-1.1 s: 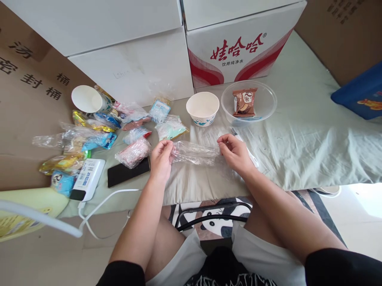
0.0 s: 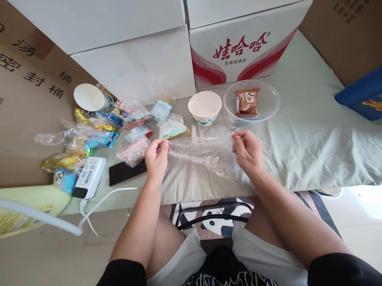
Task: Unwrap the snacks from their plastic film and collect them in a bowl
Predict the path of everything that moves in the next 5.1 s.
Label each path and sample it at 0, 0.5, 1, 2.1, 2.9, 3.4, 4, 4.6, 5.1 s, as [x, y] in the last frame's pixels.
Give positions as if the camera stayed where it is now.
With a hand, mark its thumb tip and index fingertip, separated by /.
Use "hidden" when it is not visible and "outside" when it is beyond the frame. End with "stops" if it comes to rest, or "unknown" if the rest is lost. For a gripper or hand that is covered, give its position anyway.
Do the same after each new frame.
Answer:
clear plastic film: [201, 153] [201, 155] [209, 156] [206, 172] stops
left hand: [167, 140]/[169, 144] [159, 140]/[163, 147] [179, 144]/[173, 151] [201, 161]/[205, 154] [198, 155]/[194, 155] [200, 157]/[199, 161] stops
right hand: [233, 136]/[230, 139] [237, 140]/[234, 144] [247, 127]/[235, 137] [204, 160]/[208, 161] [206, 154]/[209, 158] [205, 158]/[208, 160] [205, 157]/[207, 160] [206, 159]/[207, 160] [207, 156]/[207, 156]

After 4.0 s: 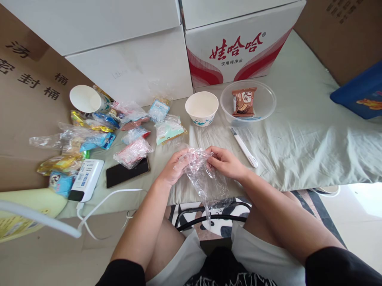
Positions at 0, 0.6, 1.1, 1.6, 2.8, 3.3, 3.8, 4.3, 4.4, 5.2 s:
clear plastic film: [205, 175] [205, 174] [204, 174] [207, 170] [197, 157] [198, 157] [200, 161] [204, 142] [202, 143] [193, 140]
left hand: [196, 156]/[196, 158] [199, 157]/[198, 160] [196, 156]/[196, 159] [196, 157]/[196, 144] [188, 151]/[181, 136] [198, 157]/[195, 152] [182, 149]/[187, 160] [187, 148]/[182, 146] [196, 153]/[191, 145] [201, 138]/[194, 134]
right hand: [202, 158]/[204, 161] [203, 159]/[204, 161] [204, 157]/[205, 156] [212, 152]/[214, 154] [204, 158]/[209, 155] [205, 156]/[210, 155] [215, 144]/[219, 158] [211, 149]/[218, 150] [208, 154]/[215, 154] [204, 157]/[198, 155]

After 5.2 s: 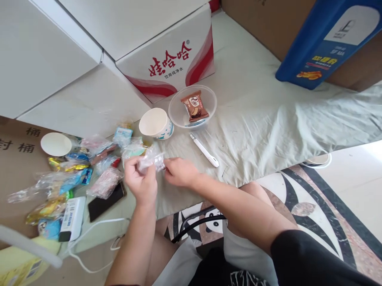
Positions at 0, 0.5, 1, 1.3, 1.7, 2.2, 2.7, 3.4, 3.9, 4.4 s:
clear plastic film: [152, 160] [171, 136] [187, 116] stops
green and yellow snack packets: [134, 149] [134, 149] [134, 149] [134, 149] [139, 155] [161, 154] [156, 166] [157, 163] [153, 162] [154, 160]
clear plastic film: [134, 146] [134, 146] [134, 146] [134, 146] [138, 152] [159, 151] [158, 167] [159, 163] [154, 161] [157, 159]
left hand: [152, 159]/[143, 159] [191, 117]/[190, 113] [149, 123]/[155, 128] [126, 162]/[126, 158] [135, 164]/[134, 156] [150, 167]/[152, 156] [148, 167]/[152, 160] [147, 169]/[144, 155] [152, 173]/[141, 155] [153, 171]/[131, 153]
right hand: [167, 173]/[163, 172] [169, 173]/[164, 174] [168, 175]/[166, 177] [169, 177]/[168, 180] [169, 178]/[169, 180] [167, 156]/[170, 151] [155, 176]/[164, 155] [163, 164]/[168, 164] [165, 165]/[167, 160] [178, 161]/[176, 157]

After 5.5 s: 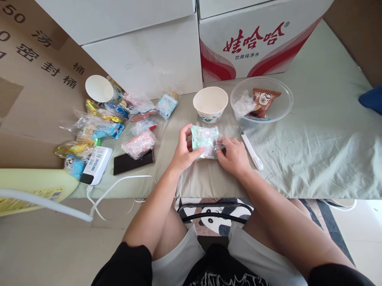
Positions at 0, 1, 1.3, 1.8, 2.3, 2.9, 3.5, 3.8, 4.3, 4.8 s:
green and yellow snack packets: [205, 141] [206, 142] [205, 142] [190, 134] [203, 137] [194, 134] [209, 146] [209, 147] [208, 157] [206, 153]
clear plastic film: [207, 141] [208, 143] [207, 142] [194, 132] [204, 134] [199, 132] [188, 136] [188, 141] [187, 165] [195, 175]
white utility knife: [251, 149] [251, 149] [251, 149] [243, 143] [218, 149] [234, 140] [228, 144] stops
left hand: [206, 148]/[192, 126] [206, 148]/[195, 127] [205, 147]/[192, 126] [191, 138]/[170, 120] [205, 150]/[191, 131] [197, 143]/[181, 127] [176, 138]/[175, 138] [179, 140]/[177, 130] [179, 150]/[179, 159] [195, 146]/[191, 151]
right hand: [219, 148]/[216, 144] [219, 149]/[215, 146] [220, 148]/[216, 145] [243, 145]/[243, 140] [215, 148]/[215, 149] [230, 143]/[230, 139] [222, 148]/[220, 149] [232, 145]/[228, 137] [223, 157]/[223, 162] [214, 164]/[208, 151]

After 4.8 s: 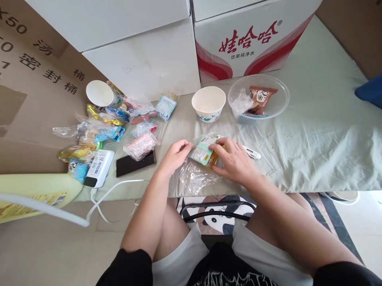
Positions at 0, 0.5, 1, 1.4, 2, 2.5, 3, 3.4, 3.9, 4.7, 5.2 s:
green and yellow snack packets: [207, 151] [207, 144] [217, 133] [282, 92] [257, 98] stops
clear plastic film: [196, 173] [204, 169] [198, 173] [186, 156] [186, 161] [181, 171] [203, 153] [204, 151] [201, 149] stops
left hand: [195, 145]/[192, 150] [195, 141]/[192, 143] [177, 137]/[173, 144] [168, 137]/[164, 146] [173, 141]/[167, 150] [165, 131]/[168, 144] [175, 136]/[173, 133] [172, 135]/[168, 130] [176, 137]/[171, 132] [184, 138]/[177, 134] [183, 138]/[177, 134]
right hand: [214, 162]/[209, 149] [211, 156]/[212, 145] [224, 137]/[217, 133] [280, 110]/[282, 100] [243, 131]/[240, 124] [213, 145]/[217, 149] [230, 136]/[234, 126] [230, 137]/[237, 124] [230, 137]/[233, 131] [226, 140]/[229, 137] [225, 140]/[228, 139]

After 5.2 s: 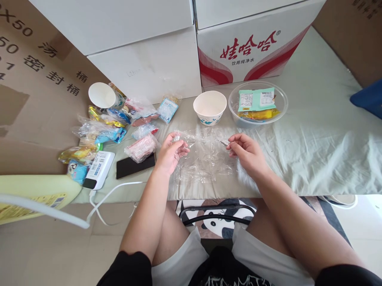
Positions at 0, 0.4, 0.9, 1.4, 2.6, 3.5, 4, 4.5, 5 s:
clear plastic film: [203, 155] [204, 148] [206, 154] [205, 156] [200, 156] [200, 155] [203, 158] [206, 181] [209, 163]
left hand: [185, 141]/[179, 137] [181, 138]/[170, 132] [160, 129]/[157, 133] [155, 131]/[154, 130] [162, 134]/[156, 130] [166, 135]/[165, 133] [167, 136]/[165, 133] [195, 152]/[192, 141] [173, 136]/[176, 132]
right hand: [226, 143]/[229, 142] [240, 135]/[241, 136] [254, 131]/[251, 131] [257, 128]/[255, 128] [246, 139]/[251, 135] [241, 143]/[243, 139] [248, 137]/[244, 137] [212, 172]/[206, 160] [213, 159]/[219, 162]

